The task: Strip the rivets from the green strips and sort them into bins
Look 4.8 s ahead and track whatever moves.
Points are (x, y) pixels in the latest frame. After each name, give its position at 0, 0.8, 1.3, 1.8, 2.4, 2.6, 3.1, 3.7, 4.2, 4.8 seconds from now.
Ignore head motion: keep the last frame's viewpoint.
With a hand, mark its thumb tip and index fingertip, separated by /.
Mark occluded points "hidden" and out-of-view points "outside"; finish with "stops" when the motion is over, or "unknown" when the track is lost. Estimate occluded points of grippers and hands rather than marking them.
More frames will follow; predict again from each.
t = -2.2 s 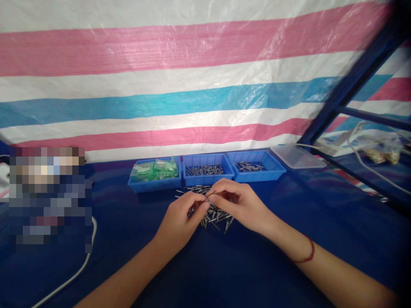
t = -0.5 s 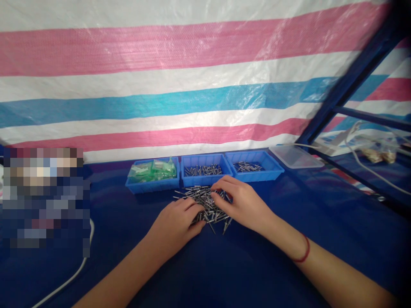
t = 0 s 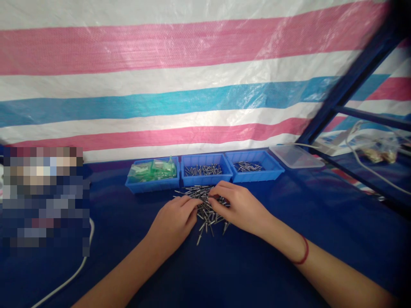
metal rivet: (203, 203) (202, 201) (201, 200) (248, 159) hidden hidden hidden hidden hidden hidden
metal rivet: hidden hidden hidden hidden (205, 200) (202, 203) (203, 204) (202, 199) (254, 157) hidden
left hand: (195, 209)/(203, 204) (203, 207)/(205, 204) (200, 204)/(199, 202) (214, 242)/(212, 224) (203, 215)/(205, 206) (206, 212)/(204, 203) (204, 210)/(203, 213) (199, 203)/(200, 204) (213, 231)/(214, 220) (205, 222)/(206, 219)
right hand: (212, 200)/(208, 201) (206, 201)/(205, 205) (208, 201)/(209, 206) (251, 159)/(250, 161) (211, 200)/(211, 201) (204, 209)/(205, 212) (205, 203)/(208, 208) (209, 200)/(207, 204) (256, 156)/(256, 154) (227, 178)/(224, 178)

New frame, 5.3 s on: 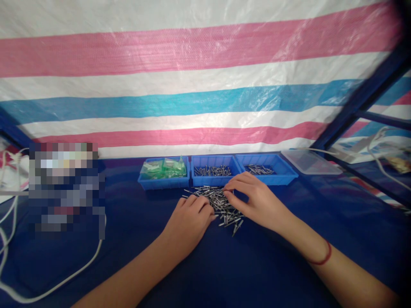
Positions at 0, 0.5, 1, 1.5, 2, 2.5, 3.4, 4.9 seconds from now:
metal rivet: hidden (214, 199) (212, 198) (212, 200) (218, 187) (258, 163) hidden hidden
left hand: (213, 216)/(211, 216) (211, 204)/(214, 204) (208, 199)/(209, 200) (209, 201)/(210, 201) (209, 202)/(211, 197) (216, 222)/(216, 221) (212, 202)/(211, 203) (213, 206)/(212, 200)
right hand: (227, 194)/(224, 196) (221, 196)/(218, 199) (215, 203)/(214, 208) (213, 208)/(211, 213) (226, 189)/(226, 191) (259, 164)/(259, 162) (217, 203)/(217, 208) (226, 194)/(222, 197)

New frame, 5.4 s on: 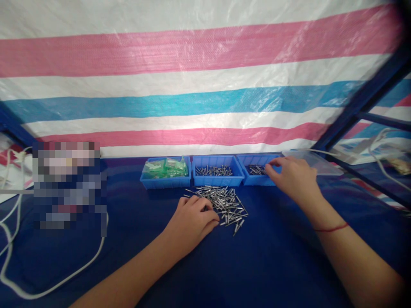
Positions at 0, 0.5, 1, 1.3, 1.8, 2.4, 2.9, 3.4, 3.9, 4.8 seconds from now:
metal rivet: hidden hidden (215, 197) (217, 197) (219, 202) (226, 179) hidden hidden hidden hidden
left hand: (218, 222)/(218, 223) (221, 223)/(224, 223) (209, 202)/(213, 200) (215, 205)/(217, 207) (219, 209)/(221, 211) (218, 210)/(216, 201) (221, 227)/(226, 223) (213, 211)/(220, 208) (209, 202)/(211, 194) (209, 200)/(211, 200)
right hand: (269, 165)/(271, 167) (241, 178)/(240, 178) (223, 202)/(219, 204) (223, 197)/(222, 199) (222, 199)/(223, 203) (236, 182)/(234, 186) (244, 174)/(242, 170) (226, 202)/(223, 199) (218, 197)/(220, 201) (220, 198)/(218, 200)

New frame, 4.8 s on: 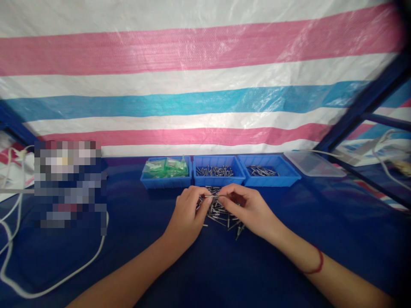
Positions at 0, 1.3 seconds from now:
left hand: (209, 200)/(211, 200) (225, 220)/(223, 223)
right hand: (220, 199)/(218, 200) (237, 183)/(236, 185)

